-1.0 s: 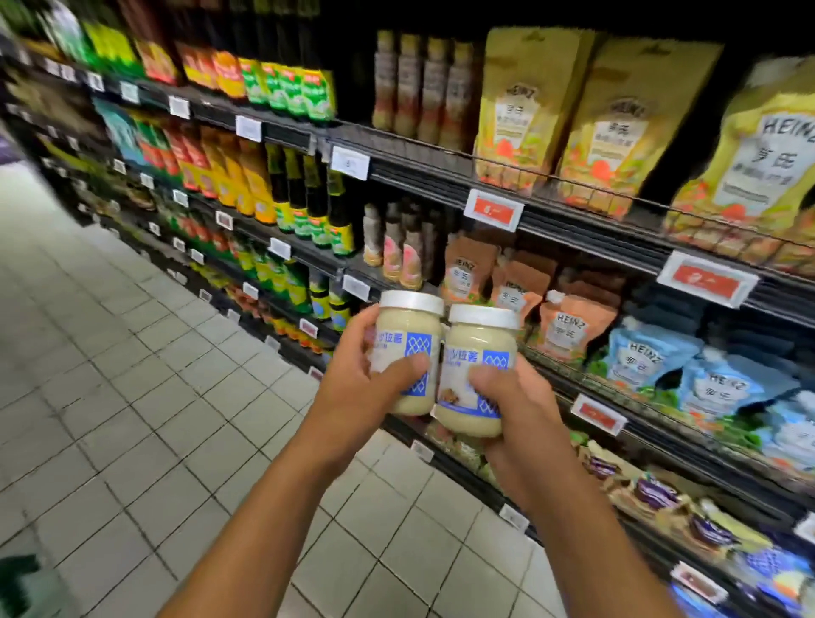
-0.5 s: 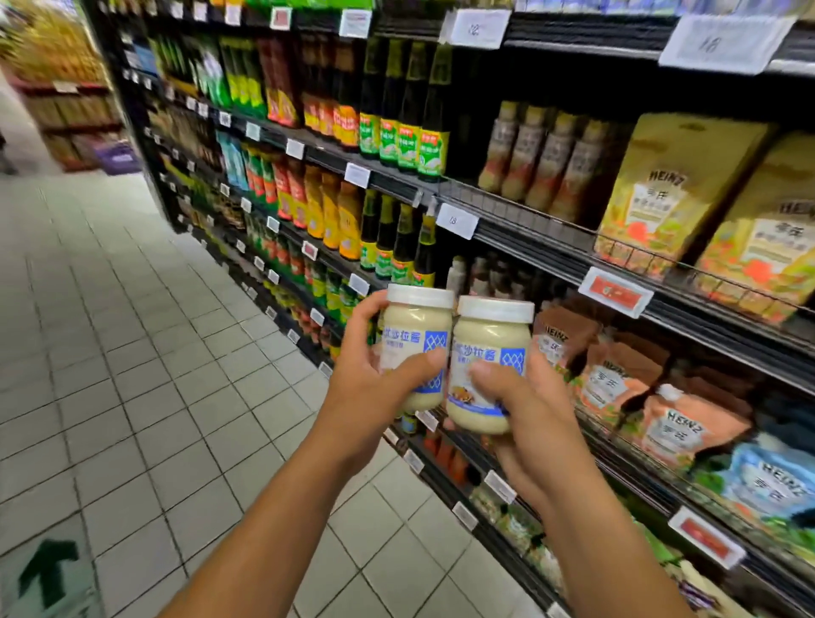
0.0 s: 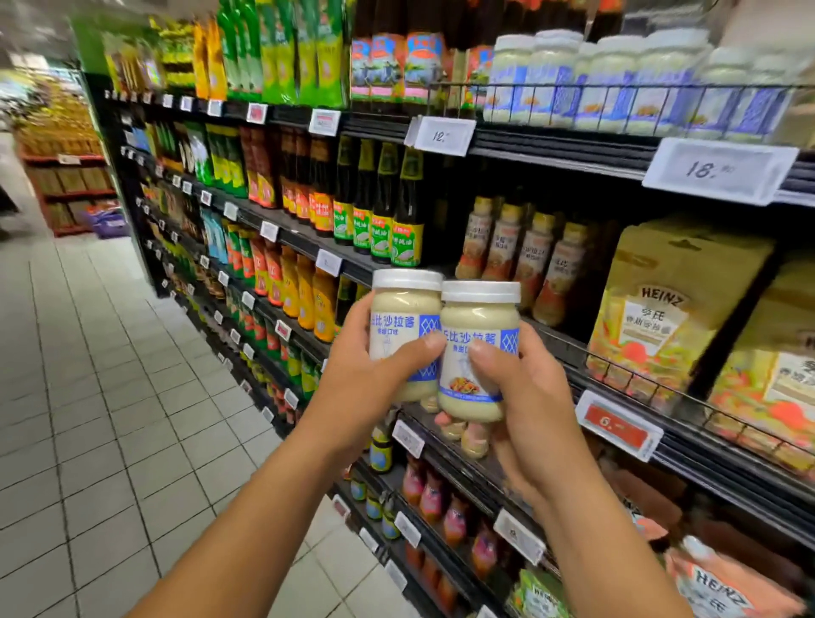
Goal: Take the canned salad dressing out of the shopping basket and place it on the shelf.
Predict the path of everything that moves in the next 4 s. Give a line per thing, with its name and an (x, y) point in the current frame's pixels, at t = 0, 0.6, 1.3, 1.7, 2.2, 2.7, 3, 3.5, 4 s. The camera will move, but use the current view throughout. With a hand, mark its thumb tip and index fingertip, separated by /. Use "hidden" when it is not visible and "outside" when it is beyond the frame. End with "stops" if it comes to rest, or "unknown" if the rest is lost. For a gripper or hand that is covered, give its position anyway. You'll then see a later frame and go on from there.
white-lidded salad dressing jar with blue label: (405, 335) (440, 124) outside outside (566, 74) (572, 77) (576, 79) (588, 84) (588, 85)
white-lidded salad dressing jar with blue label: (478, 350) (511, 124) outside outside (626, 69) (620, 70) (624, 76) (632, 79) (631, 79)
left hand: (435, 342)/(411, 302) (445, 117)/(446, 95) outside outside (582, 75)/(594, 10) (578, 69)/outside (579, 73)/(611, 15) (586, 79)/(620, 23) (588, 78)/(621, 25)
right hand: (464, 351)/(456, 327) (493, 114)/(483, 110) outside outside (612, 77)/(619, 44) (608, 56)/(652, 8) (626, 71)/(645, 31) (637, 78)/(653, 34) (633, 75)/(652, 30)

